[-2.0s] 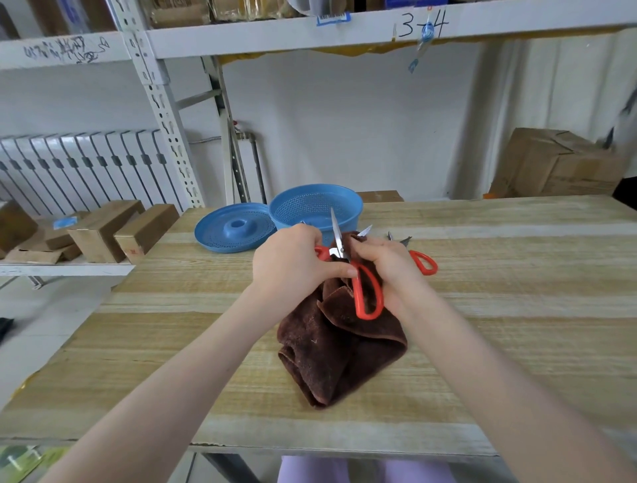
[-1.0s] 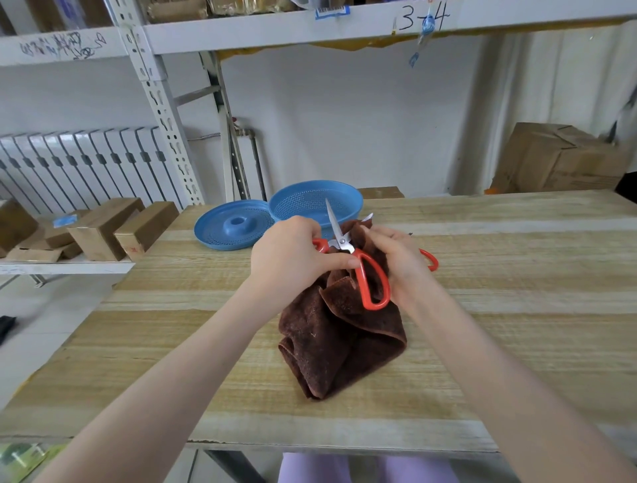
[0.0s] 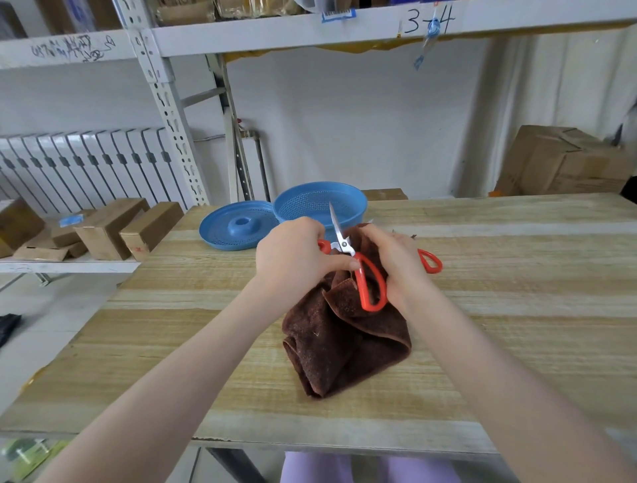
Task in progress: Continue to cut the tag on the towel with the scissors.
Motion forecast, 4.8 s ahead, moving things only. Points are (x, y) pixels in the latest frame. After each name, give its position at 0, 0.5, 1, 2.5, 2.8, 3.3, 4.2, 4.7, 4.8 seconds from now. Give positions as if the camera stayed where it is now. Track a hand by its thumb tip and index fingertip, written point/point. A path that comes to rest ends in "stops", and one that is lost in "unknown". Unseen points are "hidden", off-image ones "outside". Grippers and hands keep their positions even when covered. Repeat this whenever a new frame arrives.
right hand: (352, 233)/(347, 240) (360, 223)/(347, 228) (354, 233)/(347, 241) (347, 248)/(346, 259) (346, 233)/(346, 243) (358, 226)/(355, 234) (355, 234)/(351, 247) (357, 231)/(355, 243) (362, 223)/(357, 234)

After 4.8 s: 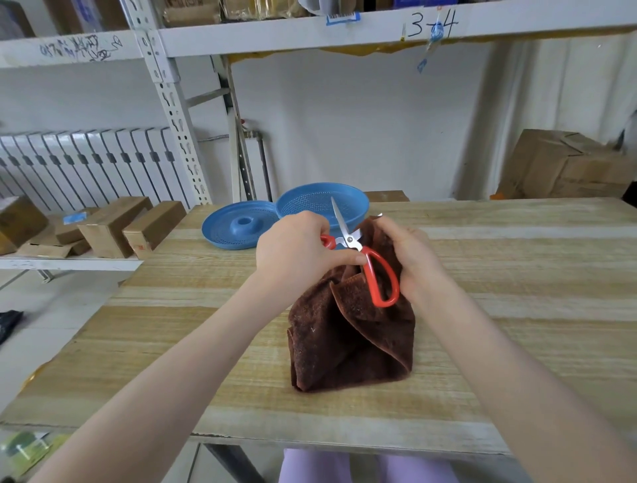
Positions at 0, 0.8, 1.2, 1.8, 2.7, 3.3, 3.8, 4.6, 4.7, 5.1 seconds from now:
red-handled scissors: (356, 252) (354, 258) (351, 261) (357, 259) (356, 261) (351, 259) (353, 256) (341, 277) (342, 277) (340, 287)
brown towel: (350, 326) (351, 330) (350, 332) (350, 331) (351, 333) (349, 332) (346, 329) (369, 305) stops
left hand: (371, 256)/(312, 249) (370, 261)/(314, 251) (367, 263)/(314, 252) (372, 263)/(316, 256) (370, 264)/(316, 256) (364, 261)/(309, 254) (368, 259)/(312, 254) (353, 280)/(301, 268) (353, 279)/(302, 267) (351, 293)/(299, 275)
right hand: (365, 223)/(360, 234) (355, 241)/(352, 252) (353, 242)/(352, 254) (360, 235)/(355, 246) (359, 240)/(357, 253) (353, 242)/(348, 254) (358, 229)/(352, 242) (355, 248)/(356, 260) (356, 248)/(356, 261) (371, 251)/(379, 269)

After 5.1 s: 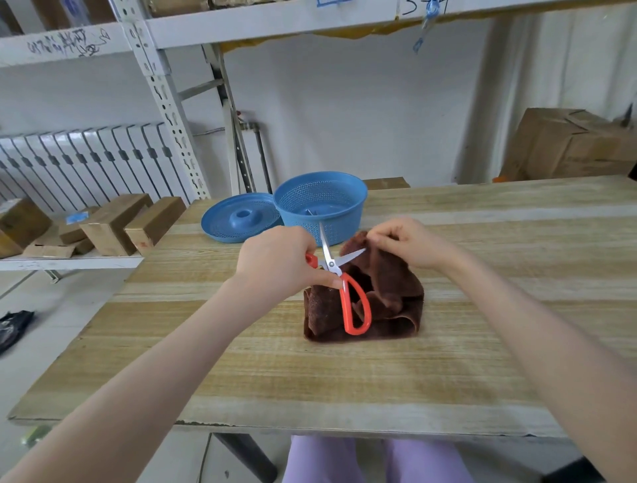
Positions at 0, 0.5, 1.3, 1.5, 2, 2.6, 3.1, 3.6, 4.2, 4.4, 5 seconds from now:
red-handled scissors: (336, 276) (335, 287) (323, 285) (330, 281) (316, 269) (328, 283) (327, 275) (331, 281) (328, 287) (307, 286) (322, 291)
brown towel: (370, 291) (366, 304) (362, 309) (363, 306) (364, 293) (337, 313) (341, 295) (339, 311) (345, 312) (349, 305) (341, 319)
left hand: (348, 281)/(295, 265) (344, 292)/(294, 271) (334, 291)/(281, 269) (338, 287)/(285, 269) (331, 274)/(278, 266) (339, 283)/(291, 273) (336, 279)/(285, 262) (341, 283)/(294, 263) (334, 292)/(285, 272) (315, 290)/(266, 269) (329, 294)/(281, 267)
right hand: (368, 238)/(376, 257) (343, 264)/(354, 276) (334, 267)/(348, 276) (339, 262)/(342, 269) (386, 219)/(375, 231) (345, 255)/(344, 265) (359, 222)/(347, 227) (339, 271)/(334, 272) (364, 274)/(362, 279) (380, 251)/(370, 254) (327, 282)/(327, 285)

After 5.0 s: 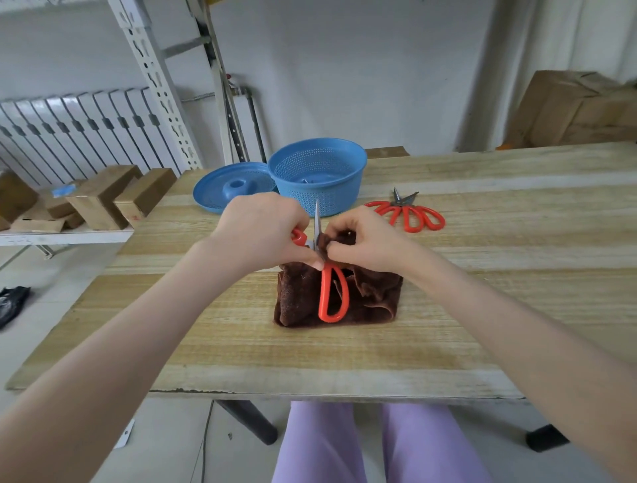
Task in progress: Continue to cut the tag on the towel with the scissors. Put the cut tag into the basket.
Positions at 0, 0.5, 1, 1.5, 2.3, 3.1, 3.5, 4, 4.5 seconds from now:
red-handled scissors: (320, 259) (322, 259) (305, 244) (312, 173) (310, 148) (311, 176) (315, 181) hidden hidden
left hand: (328, 263)/(277, 235) (326, 264)/(275, 242) (314, 249)/(259, 237) (319, 166)/(272, 185) (309, 136)/(312, 148) (300, 181)/(293, 176) (302, 177)/(298, 172) (353, 175)/(352, 168) (369, 187)/(366, 182)
right hand: (326, 250)/(326, 255) (347, 246)/(348, 255) (353, 224)/(344, 217) (345, 185)/(339, 202) (336, 154)/(328, 171) (314, 176)/(325, 177) (358, 146)/(351, 150) (420, 199)/(420, 202) (440, 212)/(435, 218)

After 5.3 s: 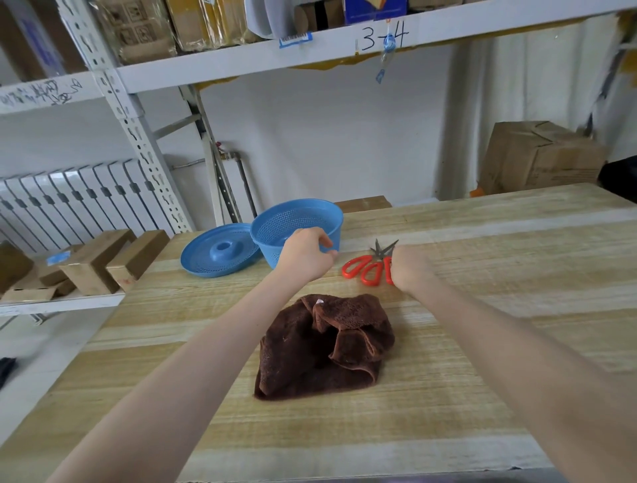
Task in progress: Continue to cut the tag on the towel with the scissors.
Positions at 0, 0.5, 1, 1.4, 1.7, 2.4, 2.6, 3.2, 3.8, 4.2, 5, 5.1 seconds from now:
brown towel: (323, 346) (323, 346) (323, 346) (325, 341) (304, 344) (306, 339) (305, 337) (305, 335) (305, 333) (306, 339) (306, 329) (305, 326)
red-handled scissors: (374, 264) (343, 232) (292, 257) (288, 254) (300, 245) (325, 246) (325, 246) (337, 240) (336, 236) (341, 241) (331, 238) (329, 239)
left hand: (331, 246)/(328, 242) (338, 242)/(310, 244) (284, 268)/(282, 272) (263, 265)/(276, 271) (274, 261)/(288, 263) (297, 260)/(306, 273) (297, 257)/(303, 275) (301, 256)/(305, 274) (303, 257)/(309, 267) (304, 252)/(309, 266) (297, 250)/(303, 264) (294, 252)/(301, 266)
right hand: (401, 264)/(397, 271) (377, 236)/(380, 241) (315, 305)/(334, 298) (343, 256)/(341, 276) (333, 259)/(311, 264) (318, 253)/(301, 260) (317, 247)/(305, 253) (332, 245)/(320, 251) (314, 254)/(305, 254) (336, 248)/(322, 253) (341, 256)/(328, 255) (351, 256)/(327, 256)

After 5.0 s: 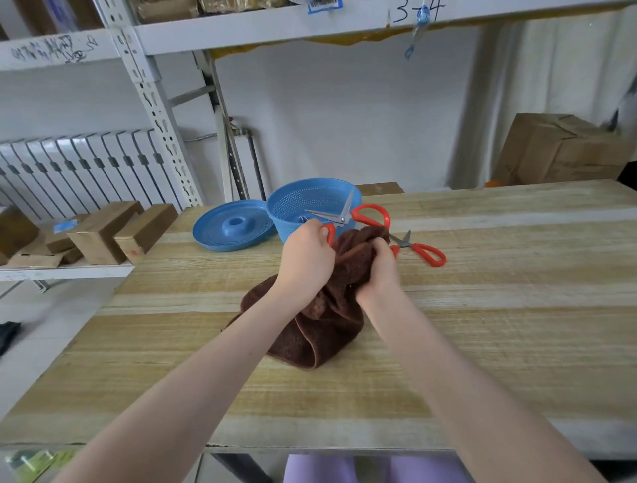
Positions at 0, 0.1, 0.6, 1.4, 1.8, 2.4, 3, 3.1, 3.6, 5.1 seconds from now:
right hand: (362, 235)/(348, 234) (372, 235)/(348, 234) (348, 228)/(332, 231) (334, 231)/(325, 225) (338, 229)/(327, 229) (345, 226)/(335, 226) (334, 227)/(331, 223) (336, 226)/(332, 223) (349, 224)/(339, 224) (359, 230)/(355, 226)

